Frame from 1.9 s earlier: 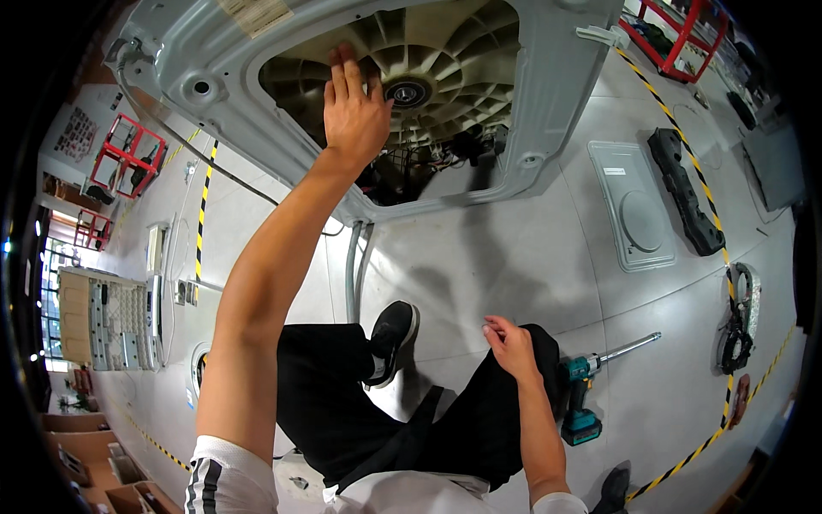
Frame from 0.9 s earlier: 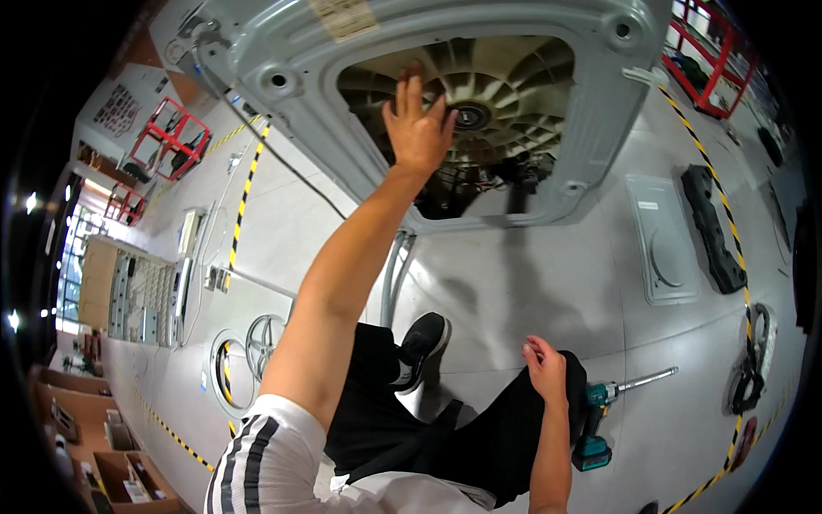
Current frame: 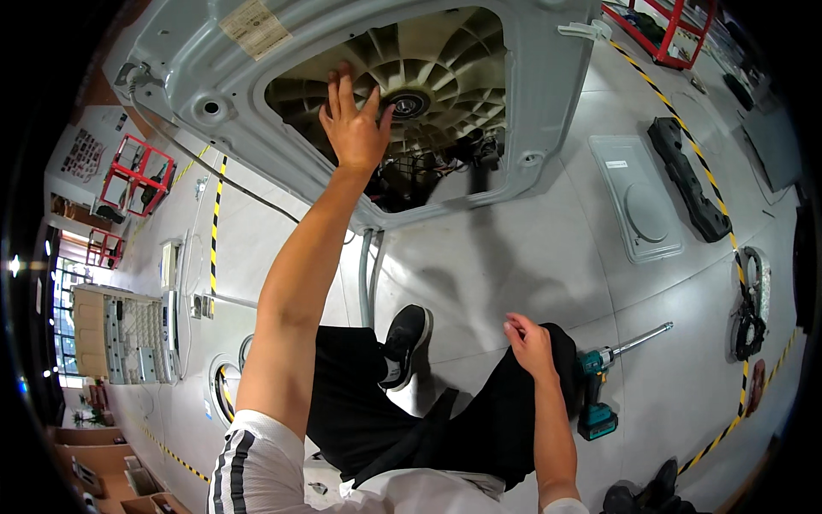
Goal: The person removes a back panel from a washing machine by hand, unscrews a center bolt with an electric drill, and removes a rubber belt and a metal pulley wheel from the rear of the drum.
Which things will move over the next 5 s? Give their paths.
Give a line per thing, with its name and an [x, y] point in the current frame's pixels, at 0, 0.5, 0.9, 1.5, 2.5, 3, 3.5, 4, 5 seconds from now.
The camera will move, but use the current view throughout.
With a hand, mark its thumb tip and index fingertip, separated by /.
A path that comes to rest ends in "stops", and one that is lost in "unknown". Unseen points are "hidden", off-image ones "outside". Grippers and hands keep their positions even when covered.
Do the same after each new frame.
left hand: [391, 108]/[379, 90] [388, 110]/[380, 90] [374, 120]/[376, 90] [453, 360]/[437, 344] [486, 352]/[472, 349] [292, 503]/[354, 458] [138, 259]/[159, 366] [59, 295]/[79, 324] [83, 240]/[97, 253]
right hand: [509, 327]/[511, 317] [509, 327]/[512, 317] [506, 323]/[508, 313] [499, 321]/[501, 311] [482, 380]/[489, 370] [359, 435]/[331, 390] [313, 436]/[345, 404] outside [271, 335]/[293, 346]

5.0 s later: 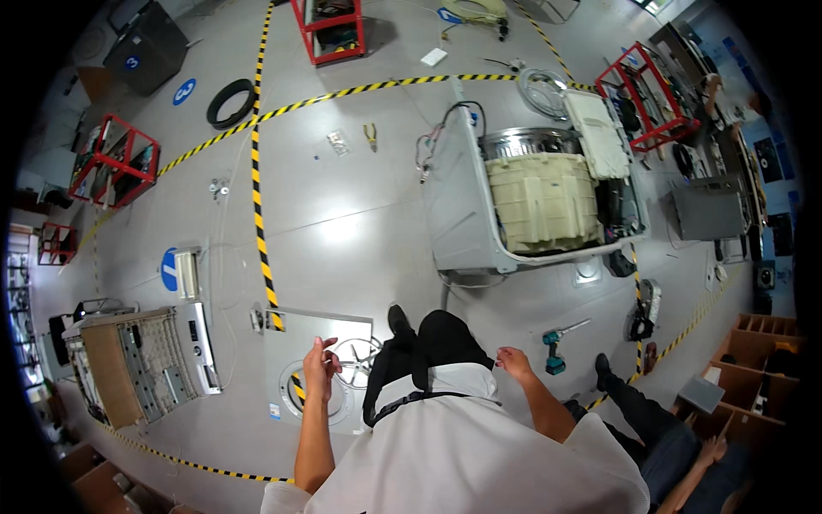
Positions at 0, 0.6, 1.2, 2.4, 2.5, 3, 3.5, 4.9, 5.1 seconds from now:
left hand: [317, 337]/[337, 341] [296, 234]/[307, 247] [312, 119]/[313, 129] [427, 13]/[425, 18] [440, 13]/[439, 18] [512, 14]/[512, 17] [528, 36]/[529, 42] [542, 116]/[540, 124] [540, 154]/[536, 161]
right hand: [498, 351]/[497, 352] [447, 346]/[446, 348] [404, 266]/[399, 273] [405, 119]/[397, 121] [407, 113]/[400, 115] [404, 49]/[401, 52] [434, 55]/[429, 59] [468, 94]/[460, 100] [475, 131]/[456, 136]

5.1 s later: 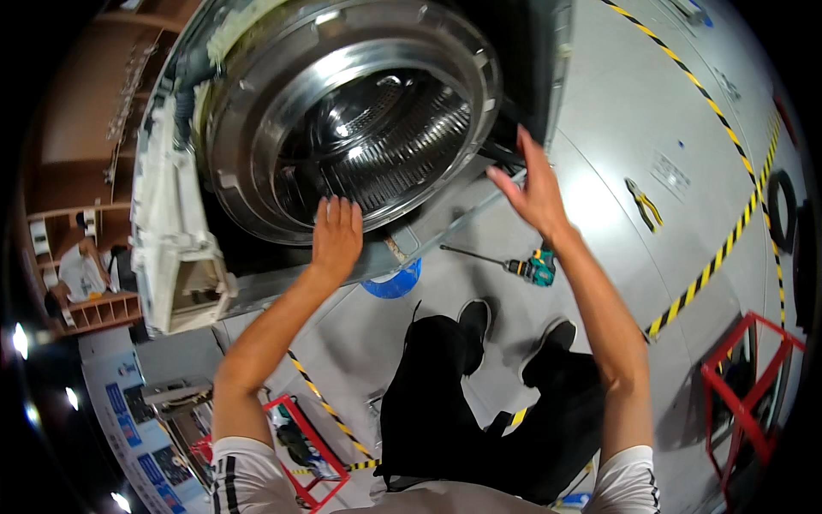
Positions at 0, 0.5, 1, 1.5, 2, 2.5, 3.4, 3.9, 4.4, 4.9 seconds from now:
stainless steel washing machine drum: [353, 118] [354, 130] [353, 134] [356, 126] [357, 118] [354, 129] [350, 120] [352, 119] [379, 101] [376, 106]
left hand: [351, 239]/[350, 209] [331, 224]/[329, 225] [334, 235]/[331, 238] [336, 231]/[331, 230] [336, 231]/[330, 225] [338, 228]/[332, 222] [337, 221]/[333, 222] [345, 222]/[341, 223] [376, 235]/[370, 230] [421, 271]/[406, 246]
right hand: [491, 176]/[522, 131] [461, 81]/[495, 30] [478, 106]/[515, 57] [466, 120]/[471, 88] [457, 83]/[423, 87] [424, 51]/[387, 63] [388, 51]/[364, 55] [382, 54]/[356, 60] [397, 70]/[372, 80] [425, 89]/[405, 111]

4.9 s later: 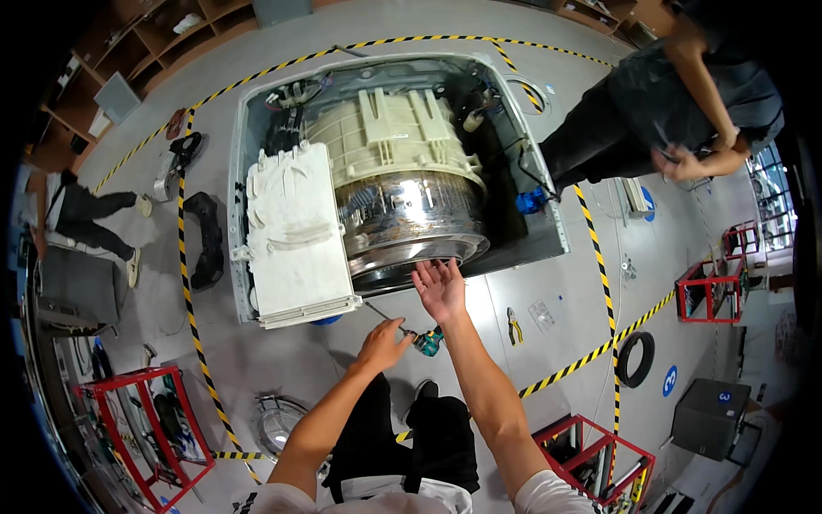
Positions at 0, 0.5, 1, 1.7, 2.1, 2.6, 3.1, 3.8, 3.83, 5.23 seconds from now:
left hand: [410, 337]/[401, 320] [387, 354]/[377, 337] [384, 406]/[372, 396] [336, 374]/[328, 381] [360, 355]/[351, 361] [409, 367]/[399, 368] [419, 372]/[410, 375] [400, 376]/[392, 377] [400, 376]/[391, 377] [413, 384]/[404, 385]
right hand: [454, 259]/[434, 256] [499, 410]/[494, 411] [516, 426]/[512, 424] [463, 488]/[458, 493] [417, 498]/[416, 501] [414, 493]/[412, 495] [416, 486]/[417, 484] [416, 495]/[414, 498] [416, 495]/[415, 497] [416, 487]/[414, 490]

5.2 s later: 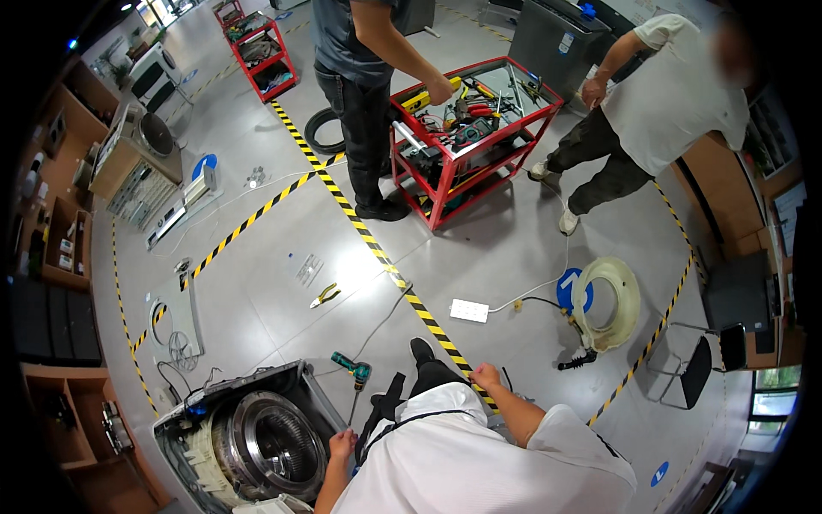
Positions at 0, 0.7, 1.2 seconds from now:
left hand: [349, 428]/[354, 433] [362, 424]/[367, 428] [375, 436]/[381, 439]
right hand: [470, 375]/[475, 375] [481, 359]/[486, 359] [487, 351]/[491, 348]

